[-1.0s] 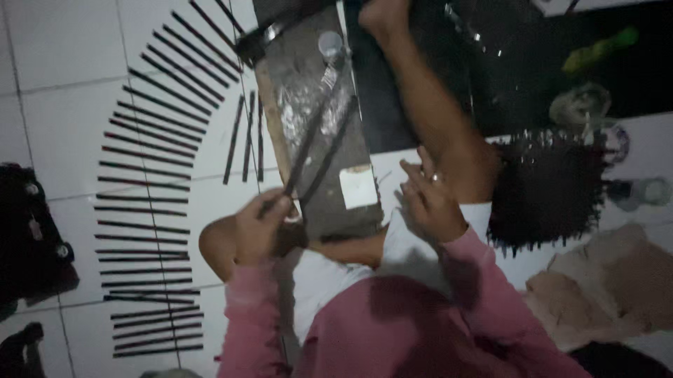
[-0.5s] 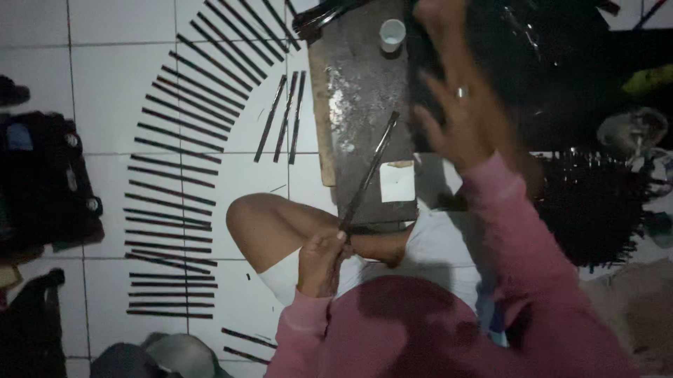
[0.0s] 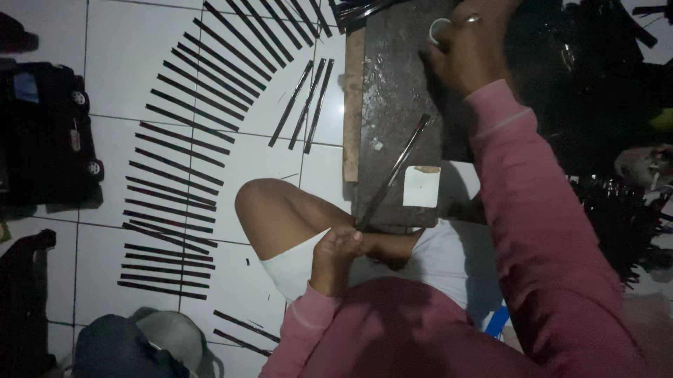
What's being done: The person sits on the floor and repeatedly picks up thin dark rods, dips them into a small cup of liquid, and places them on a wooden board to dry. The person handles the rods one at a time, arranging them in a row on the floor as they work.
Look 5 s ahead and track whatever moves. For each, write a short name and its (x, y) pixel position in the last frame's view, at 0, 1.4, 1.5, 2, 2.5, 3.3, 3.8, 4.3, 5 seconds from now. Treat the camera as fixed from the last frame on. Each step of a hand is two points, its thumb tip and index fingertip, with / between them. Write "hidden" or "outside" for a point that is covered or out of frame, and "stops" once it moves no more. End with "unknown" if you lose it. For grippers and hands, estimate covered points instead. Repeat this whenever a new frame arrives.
thin dark rod: (394, 172) (392, 180) (392, 182) (382, 185) (381, 184) (362, 192) (173, 317) (237, 330) (223, 315)
left hand: (356, 237)/(355, 233) (355, 237)/(363, 233) (355, 237)/(365, 233) (360, 235)/(376, 241) (355, 235)/(374, 233) (346, 245)/(354, 246) (270, 316)/(272, 320) (314, 333)/(315, 331) (326, 97)/(318, 80)
right hand: (432, 49)/(442, 37) (419, 161)/(409, 150) (407, 184)/(398, 171) (386, 227)/(378, 208) (369, 253)/(362, 229) (448, 122)/(445, 107) unknown

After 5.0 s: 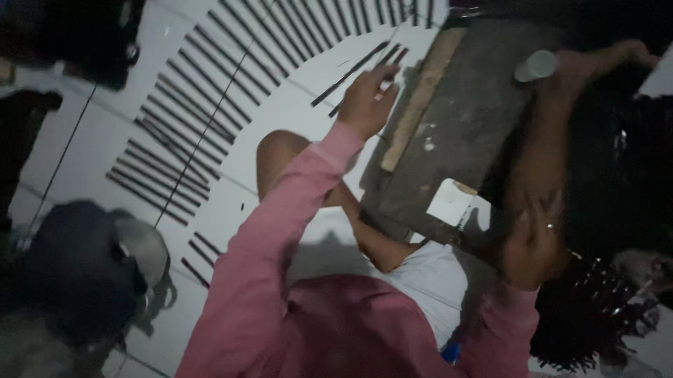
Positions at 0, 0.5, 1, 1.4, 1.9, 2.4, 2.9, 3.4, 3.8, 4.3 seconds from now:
thin dark rod: hidden hidden (462, 62) (425, 189) (426, 191) (421, 197) (421, 198) (422, 206) (427, 174) (427, 172)
left hand: (395, 86)/(394, 66) (451, 19)/outside (372, 89)/(367, 77) (362, 214)/(362, 201) (358, 225)/(359, 215) (361, 229)/(364, 219) (359, 233)/(363, 225) (361, 233)/(363, 234) (364, 231)/(367, 229) (366, 224)/(371, 233)
right hand: (526, 214)/(530, 196) (499, 237)/(507, 220) (484, 228)/(495, 210) (520, 179)/(543, 157) (510, 83)/(523, 79) (512, 89)/(543, 58) (488, 181)/(483, 165) (412, 231)/(413, 210) (458, 210)/(455, 188) (396, 221)/(399, 198)

